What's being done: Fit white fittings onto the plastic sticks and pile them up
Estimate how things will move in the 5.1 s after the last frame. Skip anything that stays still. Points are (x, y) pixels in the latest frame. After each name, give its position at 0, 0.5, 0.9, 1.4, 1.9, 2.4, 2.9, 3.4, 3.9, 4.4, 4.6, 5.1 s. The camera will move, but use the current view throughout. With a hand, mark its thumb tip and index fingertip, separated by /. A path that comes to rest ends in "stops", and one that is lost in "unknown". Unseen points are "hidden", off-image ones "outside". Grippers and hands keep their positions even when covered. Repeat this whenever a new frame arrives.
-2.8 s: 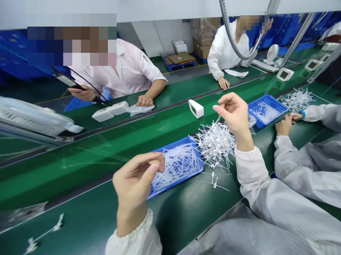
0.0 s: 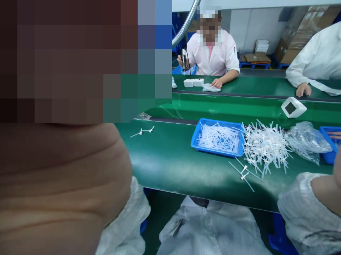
white fitting with short tube: (151, 130) (151, 130) (156, 129) (162, 127) (203, 108) (224, 111) (228, 116) (231, 117) (231, 116) (233, 117) stops
translucent plastic stick: hidden hidden hidden hidden hidden (236, 112) (245, 112) (247, 111) (249, 114) (247, 113) (249, 113) (252, 113)

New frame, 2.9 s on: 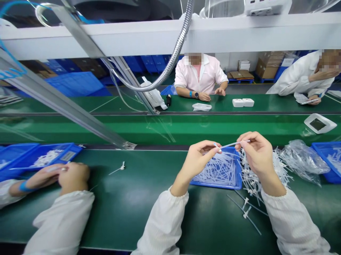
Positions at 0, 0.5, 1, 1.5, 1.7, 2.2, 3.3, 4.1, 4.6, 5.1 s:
white fitting with short tube: (218, 148) (221, 150) (221, 150) (223, 150) (223, 150) (224, 151) (225, 149) (223, 152) (248, 147) hidden
translucent plastic stick: (234, 144) (237, 142) (239, 146) (237, 145) (239, 145) (242, 145) (242, 145) (240, 147) (262, 136) hidden
white fitting with short tube: hidden hidden hidden hidden hidden hidden (126, 157) (126, 157) (126, 157) (139, 153)
left hand: (221, 148)/(219, 148) (225, 150)/(222, 150) (224, 149)/(222, 150) (227, 151)/(224, 150) (226, 151)/(224, 150) (226, 152)/(223, 150) (227, 151)/(224, 150) (228, 153)/(224, 153) (198, 143)/(201, 146) (145, 154)/(144, 150)
right hand: (239, 141)/(242, 143) (235, 143)/(238, 143) (233, 146)/(236, 146) (228, 149)/(229, 148) (229, 148)/(233, 148) (227, 147)/(234, 147) (226, 145)/(235, 146) (224, 150)/(233, 149) (247, 144)/(250, 134) (265, 148)/(266, 131)

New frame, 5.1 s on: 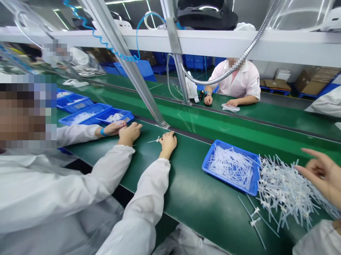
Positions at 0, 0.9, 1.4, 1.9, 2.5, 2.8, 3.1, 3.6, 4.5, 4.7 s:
white fitting with short tube: (173, 134) (186, 140) (200, 132) hidden (287, 156) (282, 156) (280, 156) (278, 153) (263, 159) (268, 165)
translucent plastic stick: hidden hidden (247, 148) (283, 159) (278, 158) (276, 156) (274, 157) (272, 158) (272, 158) (289, 156)
left hand: (175, 136)/(174, 132) (186, 140)/(187, 141) (200, 132)/(201, 132) (257, 156)/(256, 155) (258, 158)/(256, 156) (257, 157)/(255, 156) (256, 157)/(254, 156) (255, 157)/(253, 156) (256, 162)/(252, 158) (211, 142)/(212, 140)
right hand: (295, 166)/(300, 150) (231, 170)/(228, 171) (243, 153)/(246, 152) (261, 156)/(268, 159) (259, 153)/(266, 157) (258, 153)/(265, 156) (257, 152)/(264, 156) (255, 153)/(260, 156) (253, 157)/(258, 157) (265, 160)/(270, 149)

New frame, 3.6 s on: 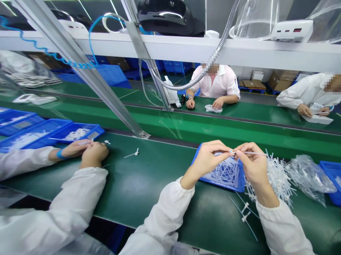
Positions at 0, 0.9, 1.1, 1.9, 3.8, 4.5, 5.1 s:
white fitting with short tube: (136, 153) (136, 153) (136, 153) hidden (219, 152) (226, 151) (222, 152)
white fitting with short tube: (233, 152) (233, 156) (252, 155) hidden hidden hidden hidden
translucent plastic stick: (250, 153) (250, 153) (265, 149) hidden hidden hidden hidden
left hand: (235, 155)/(234, 154) (236, 159)/(234, 156) (196, 146)/(197, 144) (154, 153)/(156, 149) (230, 152)/(235, 152) (234, 154)/(231, 153) (232, 155)/(231, 154)
right hand: (235, 151)/(241, 153) (234, 155)/(239, 154) (246, 156)/(249, 144) (232, 168)/(230, 163) (236, 149)/(243, 148) (233, 151)/(240, 152) (230, 152)/(237, 154)

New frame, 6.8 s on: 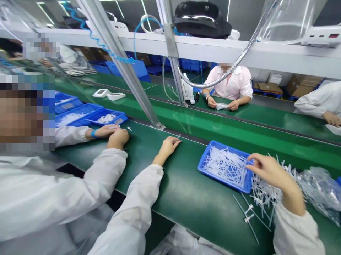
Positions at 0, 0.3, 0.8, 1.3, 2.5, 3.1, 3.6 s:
white fitting with short tube: (177, 139) (213, 128) (232, 142) (242, 151) (243, 152) (246, 153) hidden
left hand: (182, 141)/(180, 141) (212, 132)/(213, 132) (234, 144)/(231, 143) (243, 152)/(239, 150) (241, 155)/(239, 154) (243, 154)/(239, 154) (236, 154)/(235, 154)
right hand: (247, 168)/(248, 165) (226, 178)/(231, 179) (238, 159)/(236, 161) (252, 148)/(257, 144) (243, 151)/(245, 153) (243, 153)/(247, 154) (269, 157)/(264, 158)

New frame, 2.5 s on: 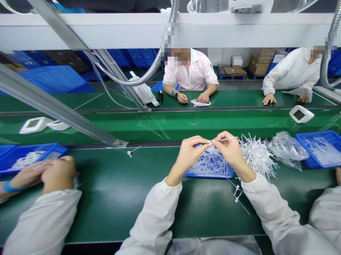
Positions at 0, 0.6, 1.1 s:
right hand: (212, 141)/(216, 141) (213, 142)/(218, 142) (232, 140)/(231, 142)

